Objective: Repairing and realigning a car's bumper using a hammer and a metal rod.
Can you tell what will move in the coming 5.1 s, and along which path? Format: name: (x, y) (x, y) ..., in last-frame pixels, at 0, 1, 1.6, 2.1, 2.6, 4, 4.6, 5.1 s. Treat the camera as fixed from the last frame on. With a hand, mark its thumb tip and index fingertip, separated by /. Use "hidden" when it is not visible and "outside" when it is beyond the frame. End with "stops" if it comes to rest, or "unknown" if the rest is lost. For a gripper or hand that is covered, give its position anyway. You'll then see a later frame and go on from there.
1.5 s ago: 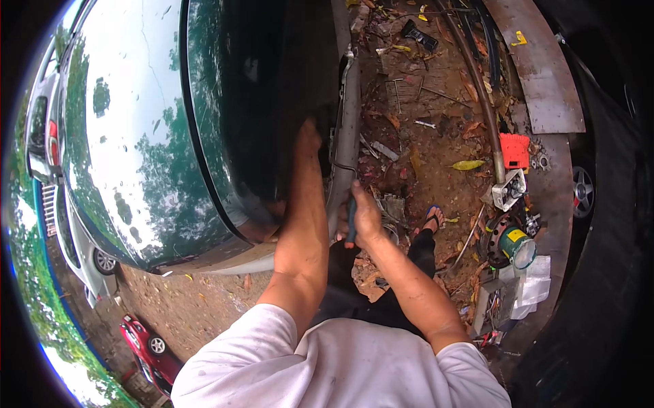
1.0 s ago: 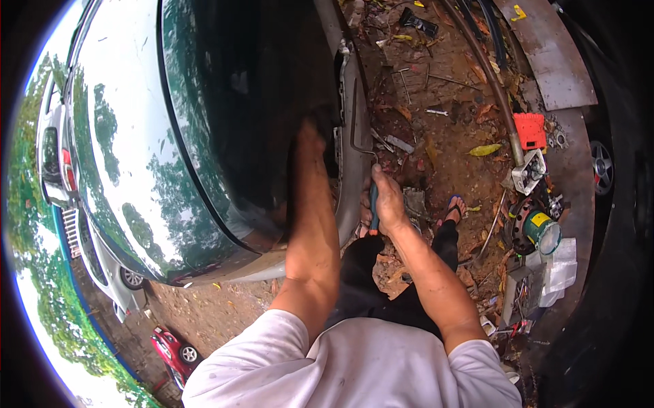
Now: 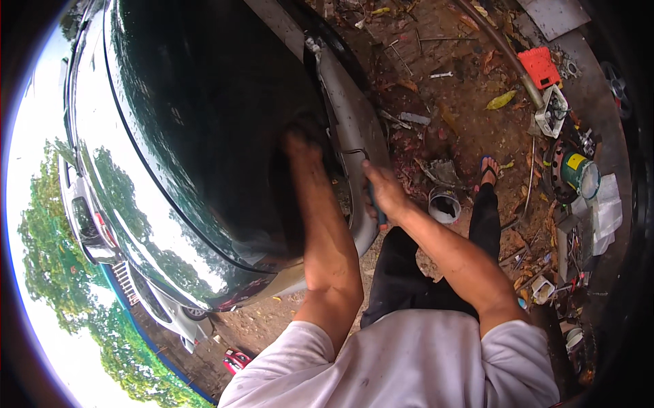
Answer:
bent metal slapping file with blue and orange handle: (368, 168) (394, 142) (365, 162) (380, 164) (411, 163) (553, 175) (537, 238) (441, 330)
left hand: (284, 120)/(289, 116) (278, 125)/(287, 116) (279, 130)/(287, 122) (291, 122)/(297, 114) (304, 113)/(306, 106) (416, 330)/(438, 329) (423, 336)/(427, 331) (394, 346)/(417, 341)
right hand: (365, 158)/(365, 182) (395, 138)/(383, 161) (368, 160)/(367, 181) (373, 160)/(371, 184) (412, 160)/(411, 183) (553, 186)/(562, 190) (518, 245)/(523, 240) (431, 348)/(428, 320)

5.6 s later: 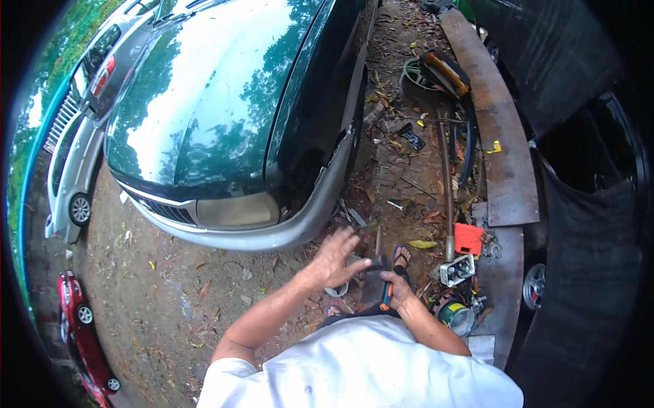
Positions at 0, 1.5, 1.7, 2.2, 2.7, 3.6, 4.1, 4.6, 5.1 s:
bent metal slapping file with blue and orange handle: (383, 267) (458, 219) (447, 222) (434, 212) (417, 182) (392, 172) (393, 177) (385, 172) (398, 169)
dark steel dolly block: (375, 277) (448, 224) (438, 227) (423, 221) (412, 191) (384, 182) (388, 190) (371, 183) (358, 196)
left hand: (364, 260)/(355, 235) (324, 136)/(328, 114) (334, 152)/(338, 131) (389, 286)/(386, 286) (392, 247)/(389, 247) (336, 177)/(329, 171) (300, 150)/(308, 144) (376, 187)/(369, 183) (345, 201)/(351, 185)
right hand: (381, 272)/(367, 269) (457, 217)/(443, 218) (444, 220)/(430, 221) (429, 215)/(422, 216) (413, 188)/(408, 189) (386, 181)/(383, 171) (389, 188)/(385, 182) (375, 189)/(372, 175) (386, 193)/(380, 179)

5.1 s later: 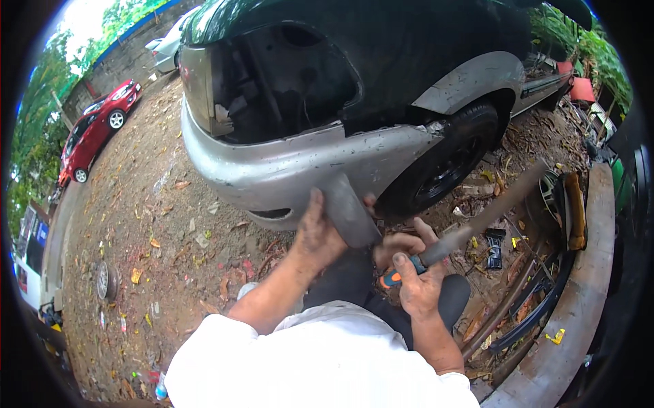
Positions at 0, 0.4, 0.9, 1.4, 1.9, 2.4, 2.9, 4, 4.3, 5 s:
bent metal slapping file with blue and orange handle: (460, 235) (431, 213) (427, 202) (420, 163) (405, 142) (409, 140) (418, 141) (427, 171) (448, 187) (426, 265)
dark steel dolly block: (347, 209) (297, 79) (333, 79) hidden hidden hidden hidden (331, 74) (314, 87) (410, 257)
left hand: (312, 188)/(356, 184) (258, 60)/(299, 57) (311, 50)/(318, 59) (332, 43)/(353, 38) (338, 46)/(357, 42) (336, 47)/(354, 43) (336, 43)/(354, 42) (302, 51)/(326, 50) (269, 73)/(302, 65) (409, 240)/(413, 244)
right hand: (398, 257)/(414, 224) (391, 239)/(390, 232) (409, 218)/(394, 219) (411, 176)/(389, 190) (397, 156)/(382, 172) (397, 153)/(383, 172) (405, 154)/(393, 175) (415, 187)/(395, 203) (431, 203)/(412, 215) (412, 262)/(415, 255)

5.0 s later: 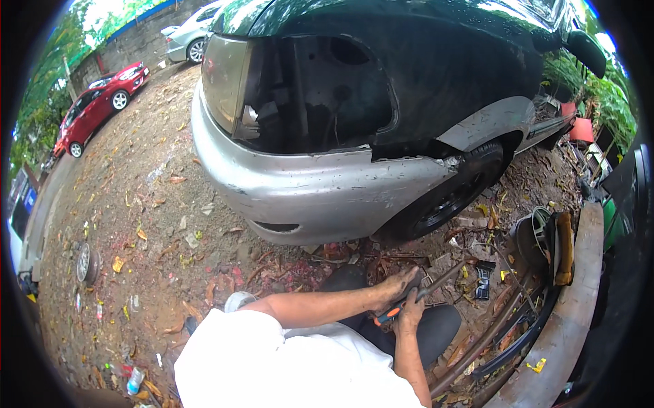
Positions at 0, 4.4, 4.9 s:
bent metal slapping file with blue and orange handle: (424, 292) hidden (404, 326)
dark steel dolly block: (411, 284) hidden (392, 314)
left hand: (413, 267)/(414, 271) outside unknown
right hand: (411, 288)/(414, 281) (353, 193)/(373, 168) (348, 244)/(366, 217)

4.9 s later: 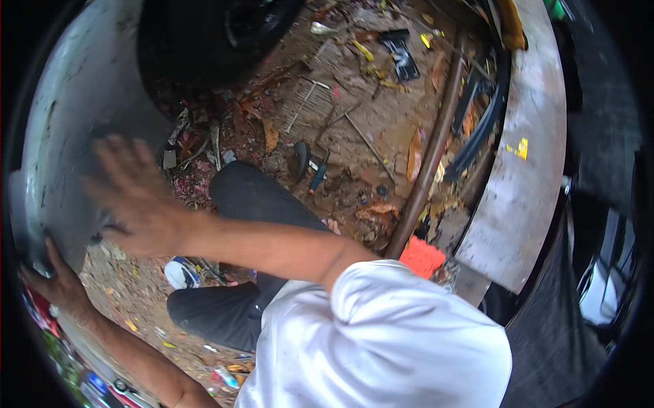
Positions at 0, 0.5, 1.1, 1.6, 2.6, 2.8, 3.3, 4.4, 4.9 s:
thin bent metal wire with white end: (460, 49) (460, 49) (460, 49) (460, 49) (460, 49) (460, 49) (466, 32) (437, 239) (402, 234)
right hand: (113, 233)/(93, 182) (359, 290)/(359, 266) (355, 275)/(356, 262) (351, 272)/(354, 264) (370, 108)/(376, 105) (352, 45)/(358, 51) (372, 14)/(356, 14) (448, 330)/(442, 332) (371, 345)/(372, 341)

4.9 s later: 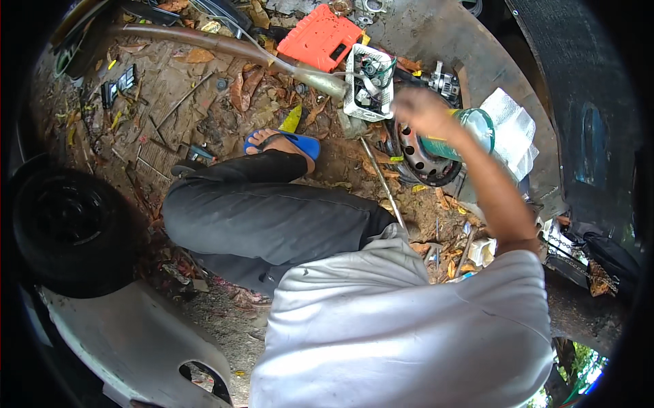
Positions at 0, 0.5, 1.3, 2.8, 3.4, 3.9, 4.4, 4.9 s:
straight worn steel rod: (383, 182) (379, 174) (222, 82) outside outside outside outside outside
left hand: (129, 402)/outside (129, 404)/outside (140, 403)/outside outside outside unknown
right hand: (394, 110)/(397, 108) (382, 200)/(388, 199) (314, 103)/(322, 94) outside unknown

